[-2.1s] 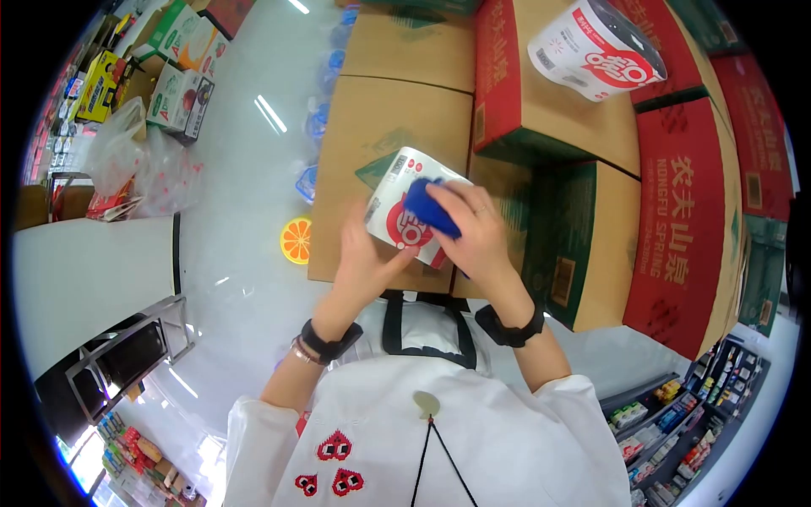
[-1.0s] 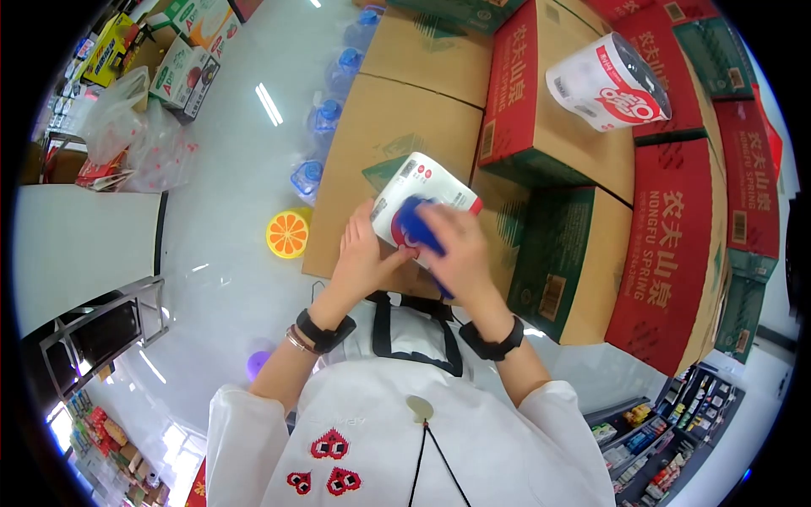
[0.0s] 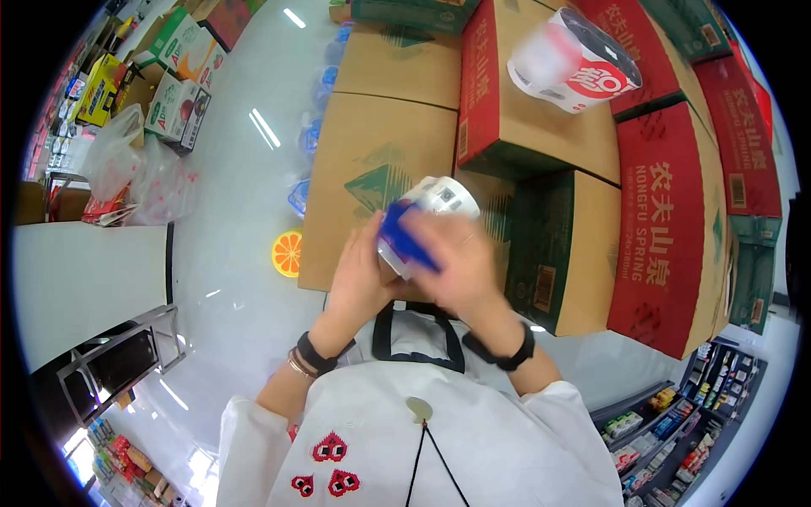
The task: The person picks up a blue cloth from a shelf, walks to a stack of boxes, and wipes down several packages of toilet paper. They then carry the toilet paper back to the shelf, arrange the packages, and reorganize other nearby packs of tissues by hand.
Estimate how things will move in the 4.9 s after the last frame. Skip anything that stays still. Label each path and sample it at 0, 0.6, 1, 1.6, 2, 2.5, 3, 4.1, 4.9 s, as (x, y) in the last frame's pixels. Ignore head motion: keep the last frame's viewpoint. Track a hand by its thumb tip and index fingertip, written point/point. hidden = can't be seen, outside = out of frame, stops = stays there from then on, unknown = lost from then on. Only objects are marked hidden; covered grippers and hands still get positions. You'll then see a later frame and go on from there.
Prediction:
blue cloth: (405, 236) (472, 222) (431, 216) (455, 230) (477, 225) (415, 252) (418, 275) (463, 237) (472, 235)
white and red twin-roll pack with black top: (428, 218) (408, 239) (399, 242) (403, 240) (417, 239) (426, 235) (413, 258) (332, 174) (400, 101)
left hand: (401, 270)/(386, 213) (379, 279)/(395, 256) (399, 300)/(350, 218) (384, 283)/(345, 216) (409, 260)/(367, 199) (412, 284)/(390, 222) (384, 289)/(400, 262) (324, 228)/(283, 174) (524, 67)/(524, 8)
right hand: (415, 259)/(410, 222) (466, 217)/(472, 186) (430, 235)/(432, 199) (451, 229)/(457, 196) (473, 212)/(489, 184) (423, 263)/(417, 222) (423, 281)/(416, 243) (460, 238)/(467, 211) (454, 241)/(468, 213)

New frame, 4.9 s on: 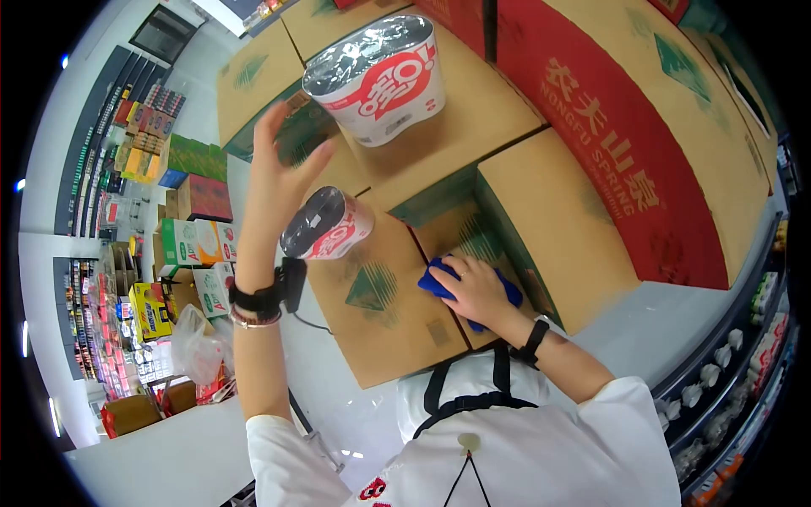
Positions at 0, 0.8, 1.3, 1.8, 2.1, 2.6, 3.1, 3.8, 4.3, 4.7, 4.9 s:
blue cloth: (454, 280) (445, 283) (419, 296) (343, 358) (345, 379) (371, 309) (413, 298) (344, 347) (350, 355) (344, 392) (379, 340)
white and red twin-roll pack with black top: (378, 79) (357, 320) (381, 339) (390, 337) (392, 328) (383, 338) (374, 329) (350, 370) (345, 367) (344, 361) (345, 372)
left hand: (335, 151)/(291, 107) (374, 354)/(306, 326) (401, 363)/(343, 351) (406, 363)/(354, 347) (403, 363)/(354, 346) (402, 367)/(343, 351) (379, 346)/(356, 315) (323, 359)/(313, 340) (309, 367)/(302, 351) (306, 378)/(300, 362) (308, 387)/(298, 372)
right hand: (445, 294)/(434, 267) (442, 294)/(431, 257) (416, 306)/(403, 273) (368, 356)/(333, 343) (368, 377)/(338, 368) (376, 313)/(348, 288) (404, 299)/(405, 270) (345, 352)/(329, 320) (357, 363)/(337, 335) (366, 395)/(330, 375) (382, 346)/(363, 323)

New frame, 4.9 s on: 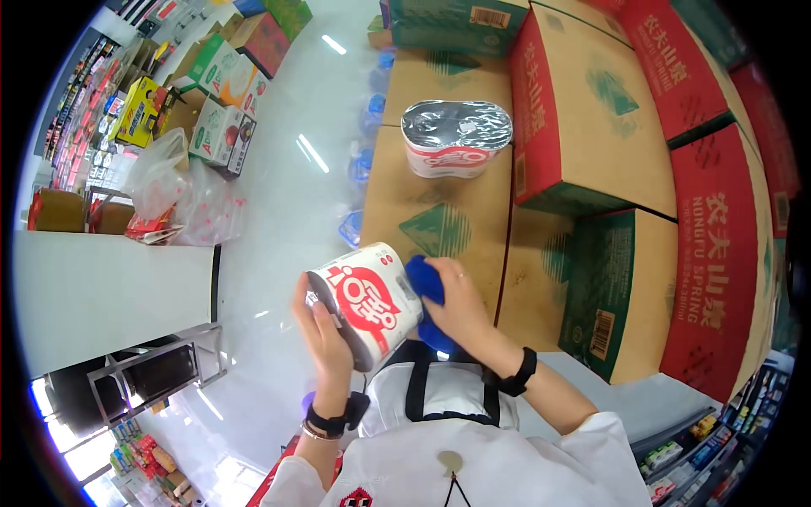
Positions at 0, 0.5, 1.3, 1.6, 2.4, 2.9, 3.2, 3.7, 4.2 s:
blue cloth: (427, 292) (477, 292) (442, 279) (438, 284) (449, 273) (444, 278) (439, 280) (399, 302) (412, 281)
white and red twin-roll pack with black top: (364, 304) (388, 301) (421, 293) (424, 301) (424, 282) (438, 290) (414, 302) (374, 281) (366, 289)
left hand: (314, 300)/(304, 273) (401, 325)/(401, 283) (425, 280)/(424, 262) (435, 345)/(437, 260) (441, 304)/(412, 242) (446, 308)/(432, 238) (433, 275)/(405, 225) (355, 257)/(338, 229) (352, 280)/(315, 249)
right hand: (422, 298)/(424, 262) (472, 294)/(485, 258) (445, 276)/(453, 244) (443, 278)/(452, 250) (468, 265)/(485, 228) (455, 261)/(473, 234) (448, 278)/(470, 237) (401, 323)/(409, 281) (416, 305)/(419, 264)

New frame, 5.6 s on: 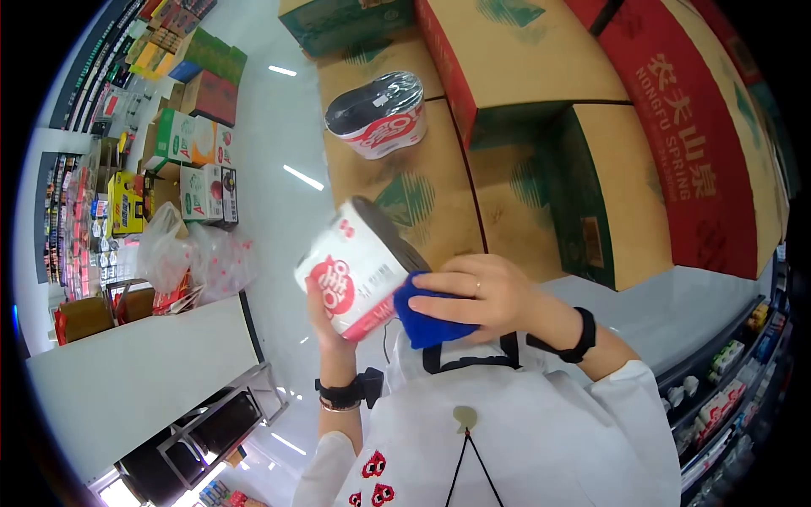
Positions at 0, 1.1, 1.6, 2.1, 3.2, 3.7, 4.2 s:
blue cloth: (431, 316) (517, 186) (517, 186) (517, 186) (517, 186) hidden hidden
white and red twin-roll pack with black top: (376, 114) (376, 114) (376, 114) (376, 118) (696, 384) (729, 387) (753, 382)
white and red twin-roll pack with black top: (359, 269) (396, 175) (396, 168) (390, 171) (670, 447) (713, 415) (746, 391)
left hand: (303, 277)/(329, 252) (336, 202)/(344, 193) (324, 175)/(335, 170) (311, 145)/(340, 119) (647, 439)/(648, 354) (740, 371)/(734, 356) (764, 360)/(757, 363)
right hand: (452, 310)/(422, 289) (423, 204)/(433, 131) (447, 150)/(438, 117) (431, 104)/(409, 94) (714, 435)/(718, 370) (724, 420)/(723, 395) (746, 406)/(742, 395)

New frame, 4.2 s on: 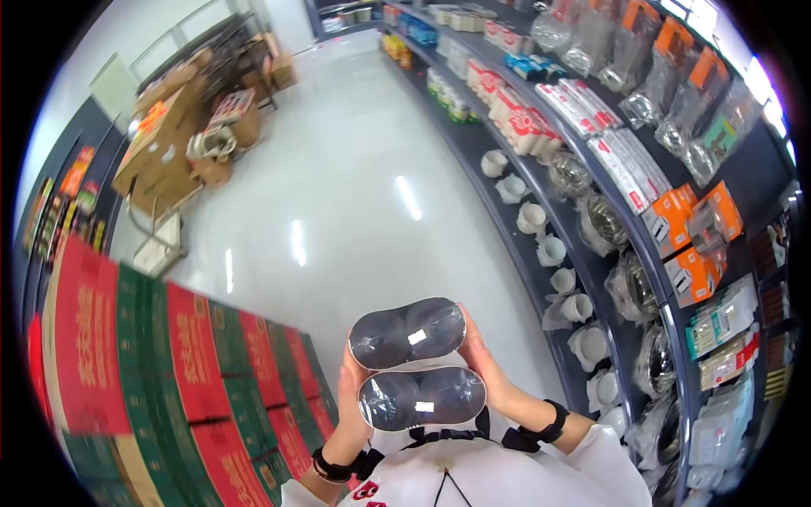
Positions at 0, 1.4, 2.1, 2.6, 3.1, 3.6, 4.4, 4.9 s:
white and red twin-roll pack with black top: (407, 333) (448, 32) (488, 22) stops
white and red twin-roll pack with black top: (422, 398) (441, 38) (476, 24) (474, 27) (485, 19) (497, 30) (504, 35) (502, 37)
left hand: (336, 358)/(364, 324) (425, 22)/(435, 29) (477, 11)/(486, 19) (475, 18)/(483, 25) (476, 15)/(482, 21) (489, 26)/(495, 26) (490, 35)/(500, 32) (489, 28)/(496, 23)
right hand: (473, 333)/(457, 302) (465, 38)/(463, 41) (496, 27)/(497, 32) (492, 28)/(496, 36) (511, 29)/(501, 30) (519, 45)/(514, 47) (500, 45)/(519, 44) (497, 44)/(518, 43)

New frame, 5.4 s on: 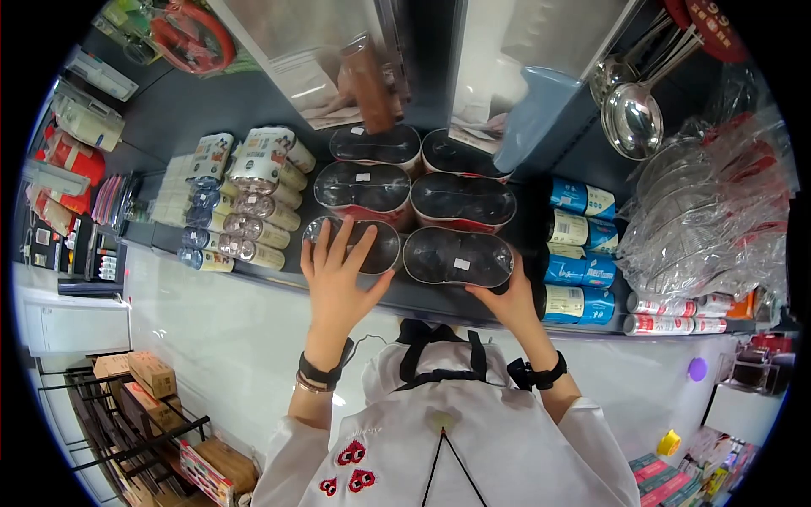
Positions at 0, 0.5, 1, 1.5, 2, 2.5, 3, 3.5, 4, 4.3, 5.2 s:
left hand: (387, 269)/(372, 227) (389, 267)/(377, 222) (390, 278)/(376, 235) (376, 269)/(357, 220) (334, 207)/(325, 159) (333, 210)/(329, 159) (333, 216)/(328, 166) (333, 214)/(328, 164) (332, 216)/(325, 169) (329, 206)/(324, 164) (356, 179)/(354, 152)

